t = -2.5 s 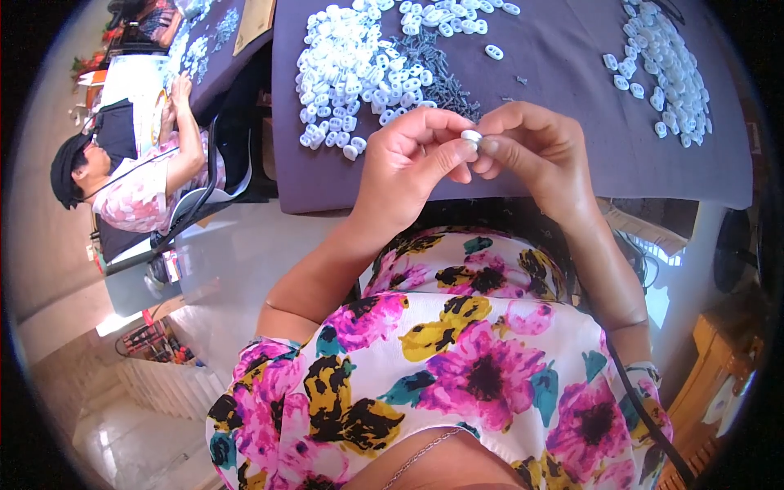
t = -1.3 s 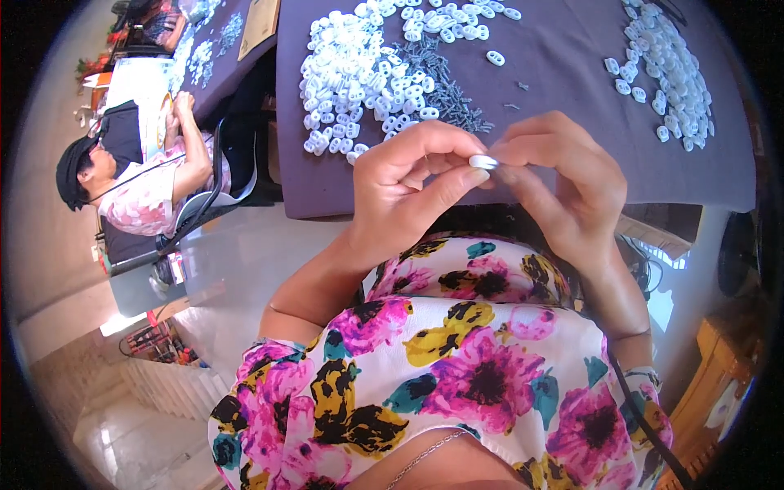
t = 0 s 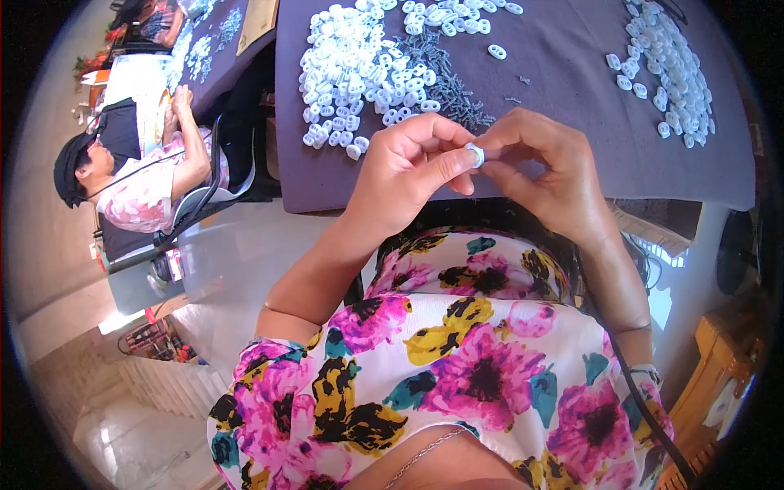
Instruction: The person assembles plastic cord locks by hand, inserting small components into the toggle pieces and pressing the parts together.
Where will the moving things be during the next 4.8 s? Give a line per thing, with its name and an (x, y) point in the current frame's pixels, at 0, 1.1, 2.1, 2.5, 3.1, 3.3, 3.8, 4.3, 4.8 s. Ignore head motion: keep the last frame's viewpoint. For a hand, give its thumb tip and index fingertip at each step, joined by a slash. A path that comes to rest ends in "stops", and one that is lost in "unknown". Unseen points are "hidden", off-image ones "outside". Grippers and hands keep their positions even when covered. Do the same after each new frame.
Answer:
white oval cord lock housing: (474, 154) (479, 147) (479, 147) (476, 134) (480, 153) (468, 134) (477, 141) stops
left hand: (473, 155)/(476, 149) (475, 143)/(477, 141) (465, 133)/(469, 132) (464, 130)/(470, 121) (473, 152)/(479, 149) (461, 133)/(468, 127) (472, 135)/(474, 132) (469, 127)/(473, 122) (475, 133)/(477, 128)
right hand: (495, 164)/(490, 149) (487, 159)/(491, 141) (483, 162)/(490, 151) (488, 149)/(488, 130) (510, 119)/(507, 108) (525, 116)/(518, 104) (491, 152)/(487, 135) (501, 138)/(498, 127) (495, 140)/(495, 132)

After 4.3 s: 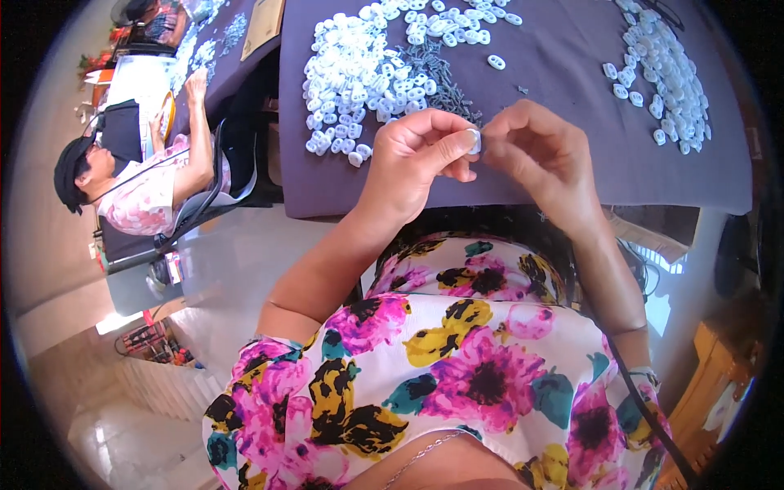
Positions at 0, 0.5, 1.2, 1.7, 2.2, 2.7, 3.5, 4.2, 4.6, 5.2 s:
white oval cord lock housing: (474, 141) (476, 144) (443, 114) (511, 187) hidden hidden (476, 139) (476, 133) (481, 135) (489, 139)
left hand: (467, 137)/(470, 132) (472, 143)/(475, 138) (436, 110)/(442, 103) (497, 191)/(499, 172) (480, 440)/(489, 471) (444, 467)/(439, 462) (450, 135)/(466, 132) (465, 128)/(477, 113) (472, 133)/(483, 116) (477, 141)/(487, 126)
right hand: (498, 147)/(495, 137) (492, 149)/(492, 142) (480, 180)/(483, 171) (519, 201)/(536, 177) outside/(509, 484) outside (533, 437)/(570, 354) (544, 115)/(537, 106) (538, 113)/(527, 107) (541, 118)/(534, 111)

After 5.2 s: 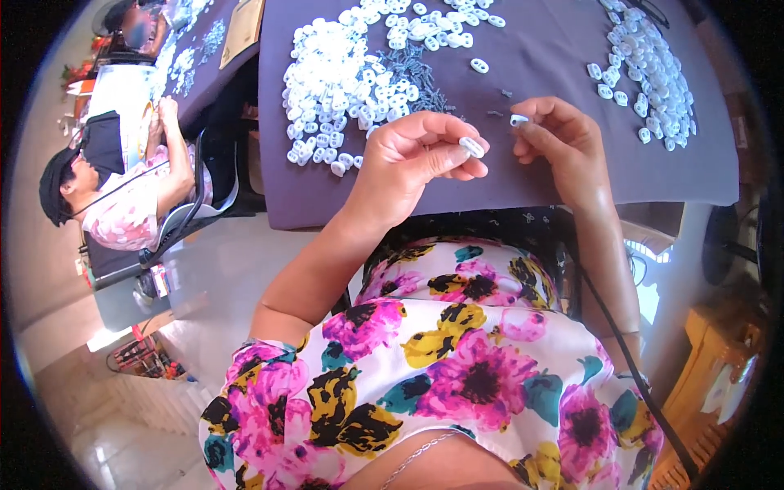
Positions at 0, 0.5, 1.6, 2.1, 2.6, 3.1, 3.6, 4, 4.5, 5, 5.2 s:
white oval cord lock housing: (472, 147) (477, 161) (464, 57) (458, 35) (470, 54) (488, 93) (441, 67) (453, 57) (474, 42) (483, 87) (482, 88)
small white cord lock plunger: (519, 120) (521, 126) (542, 115) (542, 114) (538, 113) (530, 112) stops
left hand: (460, 149)/(470, 133) (466, 166)/(471, 154) (463, 60)/(465, 54) (457, 48)/(455, 42) (471, 51)/(476, 45) (479, 83)/(500, 83) (443, 64)/(443, 57) (448, 53)/(448, 45) (460, 31)/(469, 23) (472, 70)/(490, 70) (472, 73)/(487, 72)
right hand: (525, 123)/(518, 116) (524, 129)/(519, 124) (546, 121)/(544, 113) (544, 122)/(542, 113) (543, 120)/(540, 106) (539, 118)/(535, 106) (534, 119)/(532, 110) (540, 120)/(536, 109) (544, 119)/(538, 108) (539, 120)/(533, 110) (538, 121)/(534, 109)

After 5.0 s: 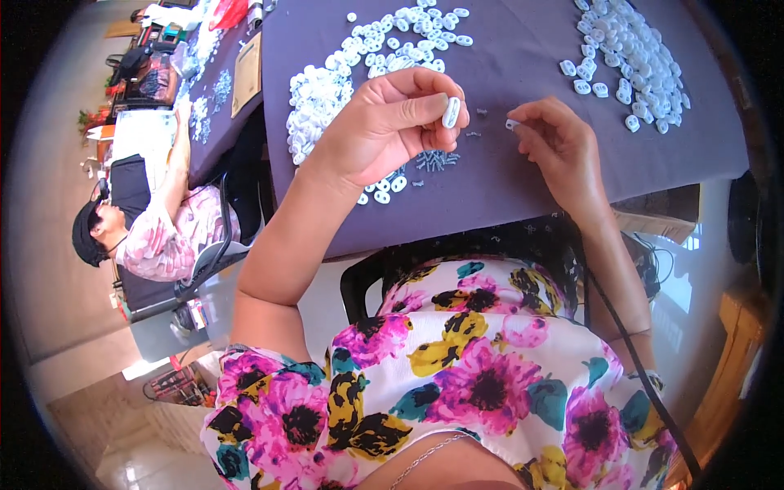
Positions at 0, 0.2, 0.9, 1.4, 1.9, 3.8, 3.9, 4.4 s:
white oval cord lock housing: (451, 113) (452, 113) (459, 116) (470, 137) (448, 132) (389, 160) (405, 150) (397, 142)
left hand: (437, 100)/(455, 95) (439, 101)/(455, 97) (453, 116)/(460, 104) (464, 135)/(469, 125) (446, 133)/(447, 124) (385, 152)/(403, 156) (395, 139)/(416, 144) (399, 150)/(401, 127)
right hand: (524, 129)/(517, 121) (523, 131)/(517, 120) (493, 133)/(488, 123) (482, 136)/(478, 144) (498, 131)/(498, 135) (538, 121)/(535, 111) (521, 122)/(513, 111) (455, 101)/(453, 95)

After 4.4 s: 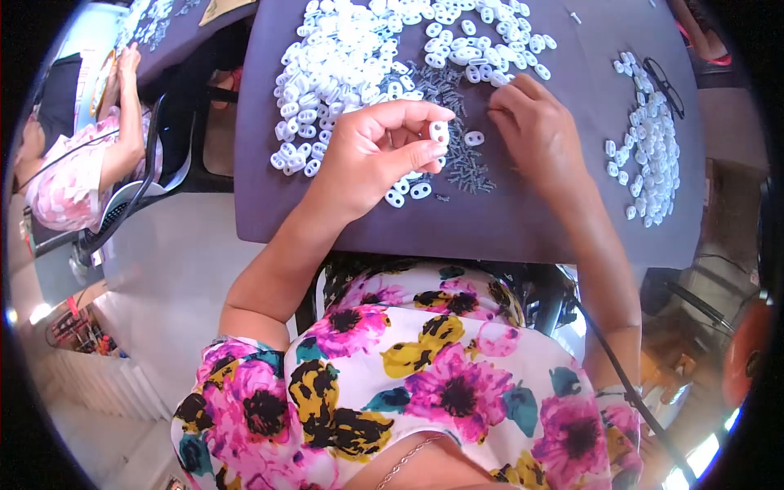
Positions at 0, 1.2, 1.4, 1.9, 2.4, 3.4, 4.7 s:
white oval cord lock housing: (439, 135) (451, 132) (444, 135) (489, 160) hidden hidden hidden
small white cord lock plunger: (538, 157) (538, 157) (538, 157) (538, 157) (537, 159) (534, 164) (537, 173)
left hand: (437, 145)/(450, 120) (446, 143)/(461, 116) (443, 145)/(461, 120) (477, 161)/(503, 149) (524, 154)/(535, 149) (521, 173)/(537, 156) (520, 175)/(545, 163)
right hand: (500, 113)/(501, 107) (499, 97)/(506, 93) (521, 115)/(525, 111) (559, 161)/(561, 159) (563, 168)/(565, 162) (545, 178)/(548, 168) (542, 179)/(552, 169)

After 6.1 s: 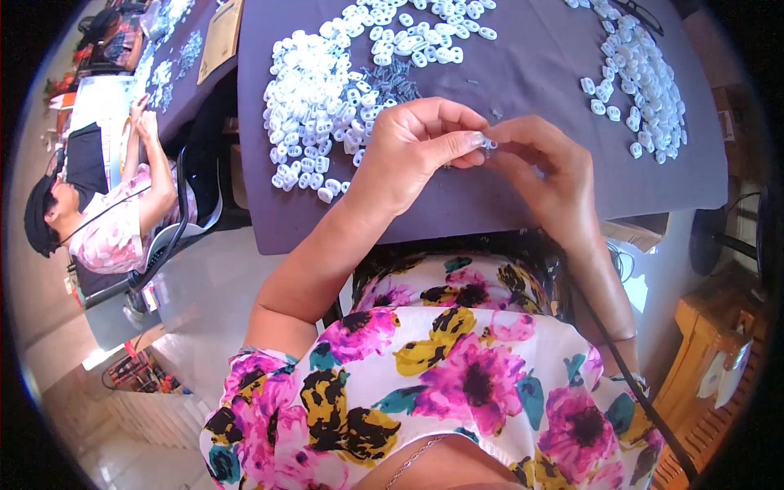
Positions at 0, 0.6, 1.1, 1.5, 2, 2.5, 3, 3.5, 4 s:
white oval cord lock housing: hidden hidden hidden hidden hidden (433, 115) (416, 113) (465, 141) (473, 143)
small white cord lock plunger: (489, 145) (501, 137) (498, 140) (496, 147) (490, 153) (521, 126) (520, 126) (520, 126) (505, 140)
small metal spring: hidden hidden hidden hidden (483, 156) (510, 130) (509, 130) (509, 127) (492, 143)
left hand: (474, 136)/(481, 122) (492, 154)/(496, 131) (483, 149)/(491, 129) (482, 151)/(493, 135) (479, 155)/(492, 137) (405, 118)/(410, 99) (423, 119)/(422, 104) (461, 148)/(470, 126) (467, 135)/(476, 128)
right hand: (503, 152)/(501, 139) (508, 141)/(508, 136) (506, 146)/(505, 141) (506, 152)/(501, 146) (498, 156)/(495, 150) (525, 132)/(517, 118) (524, 131)/(519, 121) (524, 130)/(520, 122) (508, 145)/(505, 135)

